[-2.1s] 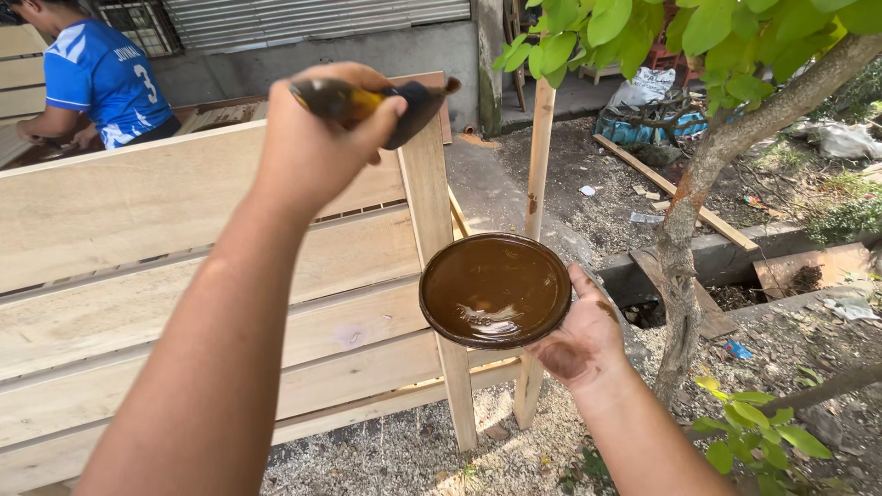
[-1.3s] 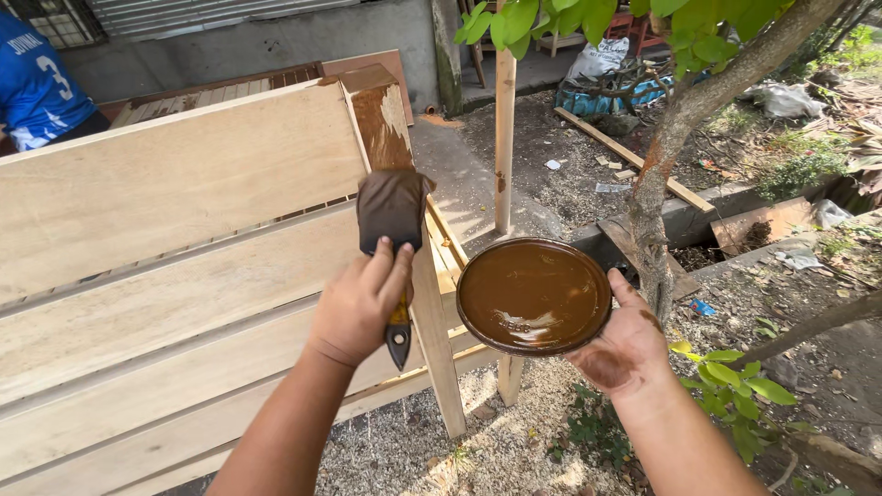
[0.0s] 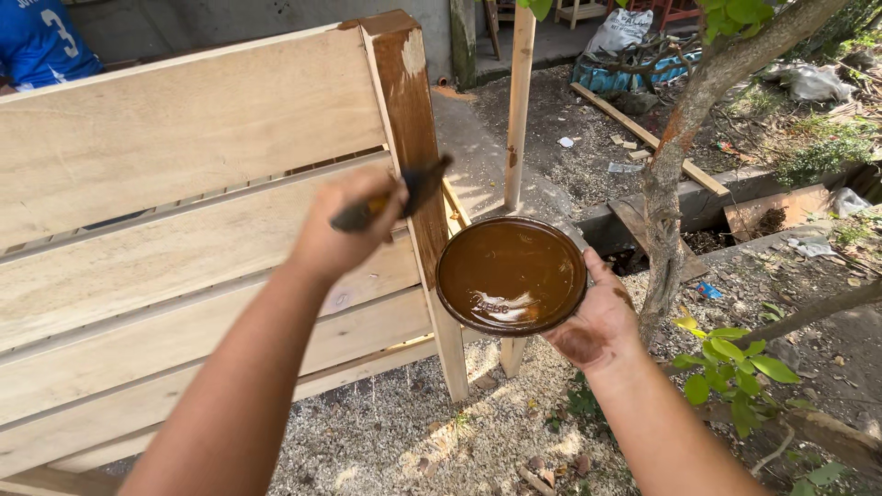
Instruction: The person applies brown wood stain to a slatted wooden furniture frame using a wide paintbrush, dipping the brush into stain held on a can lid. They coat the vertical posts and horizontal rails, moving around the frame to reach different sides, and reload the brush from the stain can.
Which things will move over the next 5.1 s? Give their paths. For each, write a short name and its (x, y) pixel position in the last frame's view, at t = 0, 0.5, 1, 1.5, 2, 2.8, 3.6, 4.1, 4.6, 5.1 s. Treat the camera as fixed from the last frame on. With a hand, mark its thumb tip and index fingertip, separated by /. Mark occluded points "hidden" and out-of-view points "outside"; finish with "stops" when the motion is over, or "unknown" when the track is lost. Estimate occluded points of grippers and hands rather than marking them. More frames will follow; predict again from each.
wide paintbrush with yellow and black handle: (394, 197) (367, 104) (371, 94) (375, 136) (381, 175) (328, 121) (426, 262) (498, 354) (416, 366) (423, 285)
round can lid holding brown stain: (510, 276) (508, 278) (501, 282) (497, 281) (496, 279) (495, 281) (540, 310) (517, 341) (501, 366) (539, 408)
left hand: (409, 196)/(408, 199) (379, 103)/(372, 100) (387, 83)/(387, 100) (391, 114)/(392, 131) (400, 146)/(395, 160) (347, 91)/(348, 115) (435, 261)/(437, 254) (500, 343)/(490, 353) (399, 345)/(407, 366) (428, 297)/(422, 280)
right hand: (592, 251)/(547, 246) (587, 257)/(541, 253) (578, 256)/(530, 255) (576, 261)/(530, 258) (572, 250)/(525, 251) (570, 248)/(521, 253) (623, 290)/(580, 278) (590, 327)/(543, 321) (572, 350)/(526, 342) (615, 410)/(572, 389)

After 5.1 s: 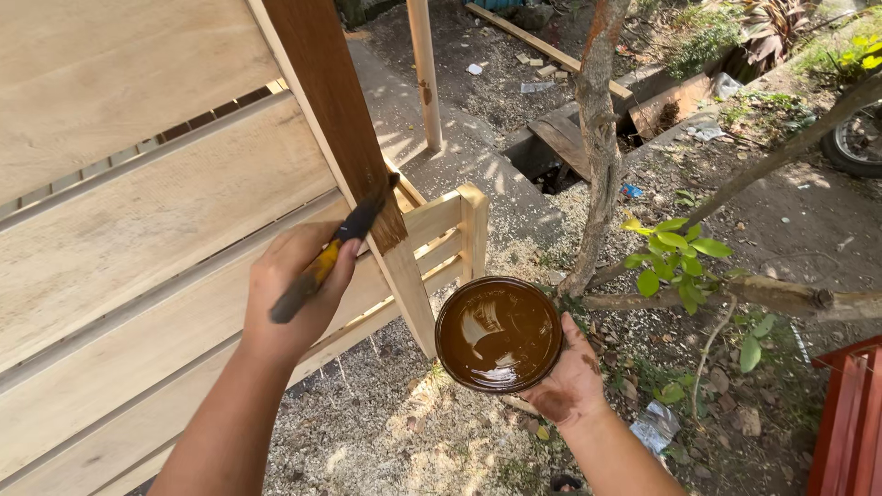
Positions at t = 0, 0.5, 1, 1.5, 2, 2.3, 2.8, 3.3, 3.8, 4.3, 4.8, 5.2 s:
wide paintbrush with yellow and black handle: (342, 240) (395, 296) (418, 344) (397, 352) (430, 381) (418, 347) (430, 361) (430, 367) (426, 368) (425, 366) (418, 362) (427, 368)
round can lid holding brown stain: (498, 335) (534, 328) (512, 335) (485, 341) (487, 350) (491, 354) (490, 362) (488, 367) stops
left hand: (351, 251)/(341, 234) (404, 299)/(391, 293) (420, 354)/(414, 345) (405, 365)/(404, 345) (430, 391)/(434, 368) (426, 355)/(421, 341) (437, 363)/(437, 363) (437, 368)/(441, 368) (434, 371)/(435, 370) (434, 371)/(436, 369) (426, 368)/(425, 361) (436, 371)/(435, 367)
right hand: (569, 318)/(526, 308) (602, 312)/(562, 300) (569, 316)/(533, 310) (531, 321)/(499, 318) (530, 336)/(509, 331) (533, 341)/(508, 338) (529, 348)/(502, 345) (528, 352)/(501, 350) stops

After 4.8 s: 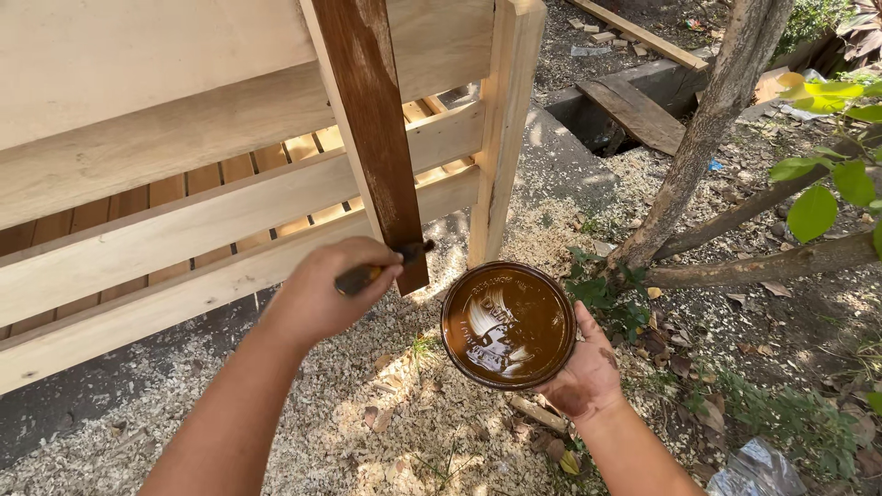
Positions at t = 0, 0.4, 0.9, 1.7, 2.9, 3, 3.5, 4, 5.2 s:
wide paintbrush with yellow and black handle: (386, 265) (407, 295) (360, 242) (359, 141) (375, 220) (367, 235) (374, 112) (385, 152) outside
round can lid holding brown stain: (507, 325) (507, 322) (499, 297) (502, 286) (510, 282) (514, 280) (512, 271) (520, 266) (494, 235)
left hand: (399, 277)/(401, 268) (420, 301)/(420, 295) (375, 249)/(361, 195) (377, 143)/(375, 105) (391, 239)/(347, 195) (380, 246)/(358, 232) (395, 114)/(397, 128) (402, 161)/(402, 163) (380, 2)/(408, 46)
right hand: (577, 302)/(531, 298) (579, 302)/(535, 299) (572, 276)/(529, 269) (580, 268)/(535, 260) (588, 263)/(547, 255) (594, 264)/(554, 252) (595, 243)/(547, 242) (605, 243)/(556, 237) (580, 217)/(527, 208)

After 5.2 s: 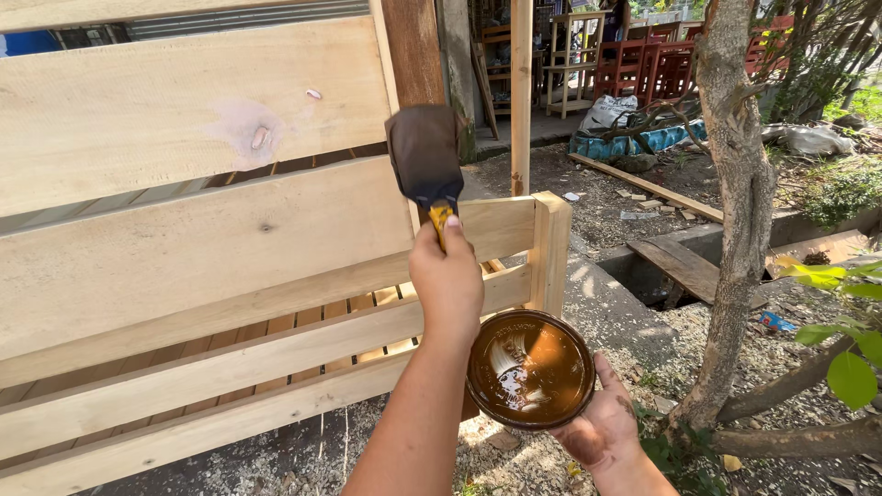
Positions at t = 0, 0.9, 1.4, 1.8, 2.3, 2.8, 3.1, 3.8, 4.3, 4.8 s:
wide paintbrush with yellow and black handle: (437, 204) (431, 235) (415, 193) (401, 33) (397, 2) outside (401, 6) (450, 377) (464, 469) (468, 490)
round can lid holding brown stain: (529, 369) (512, 371) (508, 370) (506, 339) (513, 322) (510, 322) (507, 331) (552, 376) (570, 406) (563, 432)
left hand: (453, 217)/(467, 238) (445, 233)/(447, 243) (430, 191)/(431, 206) (418, 40)/(425, 72) (416, 5)/(423, 36) outside (416, 13)/(426, 48) (459, 374)/(460, 387) (475, 454)/(481, 466) (476, 479)/outside
right hand: (602, 359)/(558, 348) (583, 364)/(535, 357) (581, 363)/(541, 353) (581, 326)/(542, 301) (583, 321)/(558, 287) (596, 296)/(551, 287) (593, 320)/(553, 301) (628, 369)/(579, 348) (646, 409)/(609, 388) (637, 423)/(600, 410)

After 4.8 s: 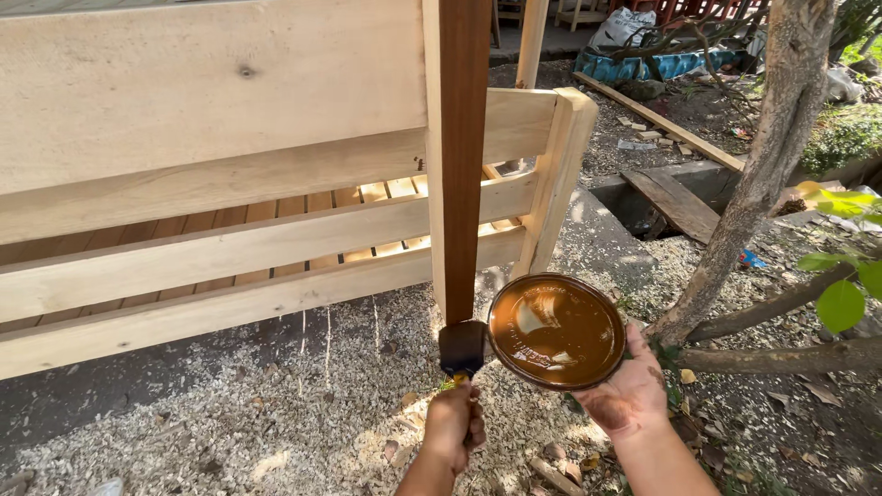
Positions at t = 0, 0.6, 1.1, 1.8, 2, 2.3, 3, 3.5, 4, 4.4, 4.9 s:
wide paintbrush with yellow and black handle: (460, 376) (469, 323) (454, 362) (404, 406) (397, 424) (373, 320) (417, 268) (411, 225) (403, 211) (402, 199) (407, 299)
round can lid holding brown stain: (555, 331) (509, 358) (505, 349) (495, 373) (492, 370) (509, 371) (524, 361) (534, 353) (534, 356) stops
left hand: (468, 367)/(487, 385) (433, 356)/(451, 322) (442, 408)/(442, 376) (388, 411)/(396, 413) (385, 426)/(405, 428) (366, 337)/(366, 319) (413, 293)/(409, 253) (419, 221)/(411, 189) (410, 200)/(407, 172) (407, 205)/(405, 179) (412, 299)/(414, 276)
right hand: (630, 326)/(596, 312) (580, 348)/(531, 336) (575, 354)/(533, 337) (560, 371)/(521, 361) (555, 360)/(518, 353) (571, 360)/(534, 354) (593, 346)/(557, 336) (603, 334)/(571, 323) (598, 339)/(566, 331) (592, 344)/(562, 337) (585, 343)/(557, 339)

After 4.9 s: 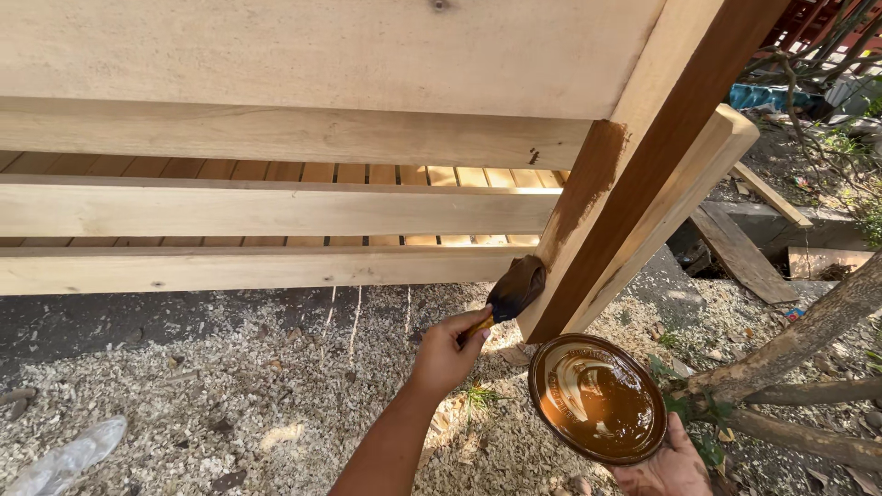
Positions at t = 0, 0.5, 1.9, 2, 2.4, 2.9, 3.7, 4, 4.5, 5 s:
wide paintbrush with yellow and black handle: (495, 313) (467, 329) (515, 257) (503, 229) (498, 263) (467, 344) (520, 274) (511, 274) (520, 265) (505, 297)
round can lid holding brown stain: (597, 398) (604, 405) (615, 407) (610, 407) (619, 410) (624, 410) (618, 410) (616, 409) (607, 402) (604, 411)
left hand: (503, 315)/(506, 287) (477, 355)/(473, 312) (513, 205)/(517, 227) (484, 190)/(507, 194) (501, 230)/(504, 224) (478, 308)/(477, 305) (532, 250)/(528, 248) (529, 239)/(525, 240) (538, 232)/(532, 231) (519, 263)/(513, 262)
right hand: (669, 397)/(630, 382) (671, 406)/(629, 392) (685, 415)/(648, 393) (685, 419)/(648, 395) (695, 416)/(653, 398) (702, 428)/(663, 407) (695, 426)/(662, 407) (692, 420)/(656, 401) (684, 420)/(649, 389) (682, 431)/(650, 399)

